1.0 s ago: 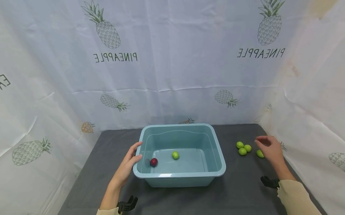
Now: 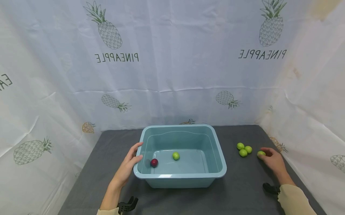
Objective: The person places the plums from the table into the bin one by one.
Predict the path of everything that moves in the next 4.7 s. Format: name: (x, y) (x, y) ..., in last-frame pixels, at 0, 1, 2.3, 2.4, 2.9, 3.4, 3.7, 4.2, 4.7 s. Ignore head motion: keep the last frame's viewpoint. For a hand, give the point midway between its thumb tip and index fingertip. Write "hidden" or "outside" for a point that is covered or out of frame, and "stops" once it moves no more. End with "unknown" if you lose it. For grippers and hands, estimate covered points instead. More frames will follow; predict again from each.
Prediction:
green plum: (261, 155) (257, 150) (236, 146) (234, 147) (229, 145) (222, 138) (216, 135) (204, 128) (192, 124)
right hand: (263, 153) (258, 148) (236, 147) (234, 147) (228, 146) (220, 140) (215, 137) (202, 131) (189, 126)

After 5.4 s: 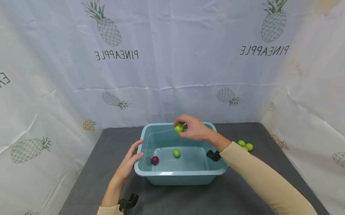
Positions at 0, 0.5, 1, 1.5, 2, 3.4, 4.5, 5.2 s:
green plum: (180, 128) (173, 138) (169, 147) (167, 152) (168, 157) stops
right hand: (176, 132) (170, 143) (169, 153) (166, 157) (163, 147) (200, 134) (234, 135) (241, 140)

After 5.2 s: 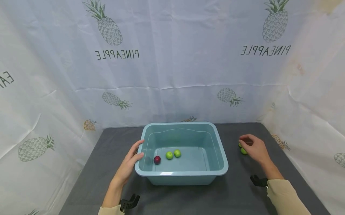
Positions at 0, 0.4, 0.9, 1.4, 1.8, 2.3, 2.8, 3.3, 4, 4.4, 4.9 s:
green plum: (244, 151) (244, 151) (244, 151) (245, 153) (246, 153) (246, 150) (246, 147) (240, 142) (234, 135) (230, 131) (222, 130)
right hand: (242, 141) (245, 145) (246, 149) (246, 153) (246, 153) (246, 150) (246, 147) (240, 141) (233, 135) (229, 132) (221, 131)

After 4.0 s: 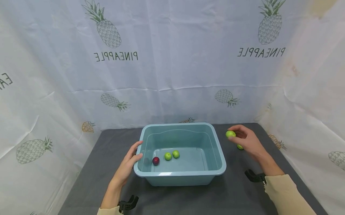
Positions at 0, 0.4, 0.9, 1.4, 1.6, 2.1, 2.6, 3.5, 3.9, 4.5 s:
green plum: (231, 134) (227, 131) (220, 130) (209, 128) (206, 128) (200, 130) (195, 130) (184, 133) (178, 137) (173, 141)
right hand: (230, 135) (226, 132) (218, 131) (207, 129) (204, 130) (198, 132) (193, 132) (181, 135) (176, 140) (170, 146)

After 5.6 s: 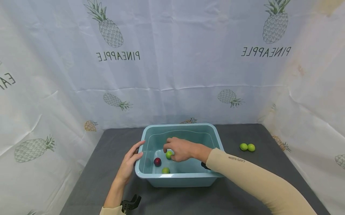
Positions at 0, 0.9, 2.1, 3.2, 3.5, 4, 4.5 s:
right hand: (167, 157) (186, 141) (233, 129) (253, 139) (254, 142) (252, 147) (254, 146)

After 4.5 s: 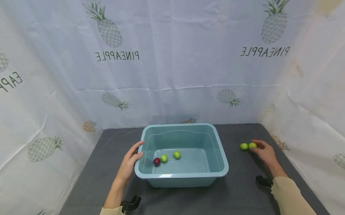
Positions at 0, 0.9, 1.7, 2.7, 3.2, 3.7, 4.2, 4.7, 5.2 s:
green plum: (252, 146) (246, 142) (236, 143) (225, 140) (218, 133) (209, 127) (196, 122) (186, 121) (180, 131)
right hand: (253, 146) (247, 142) (236, 143) (224, 140) (216, 135) (207, 128) (194, 123) (185, 123) (178, 132)

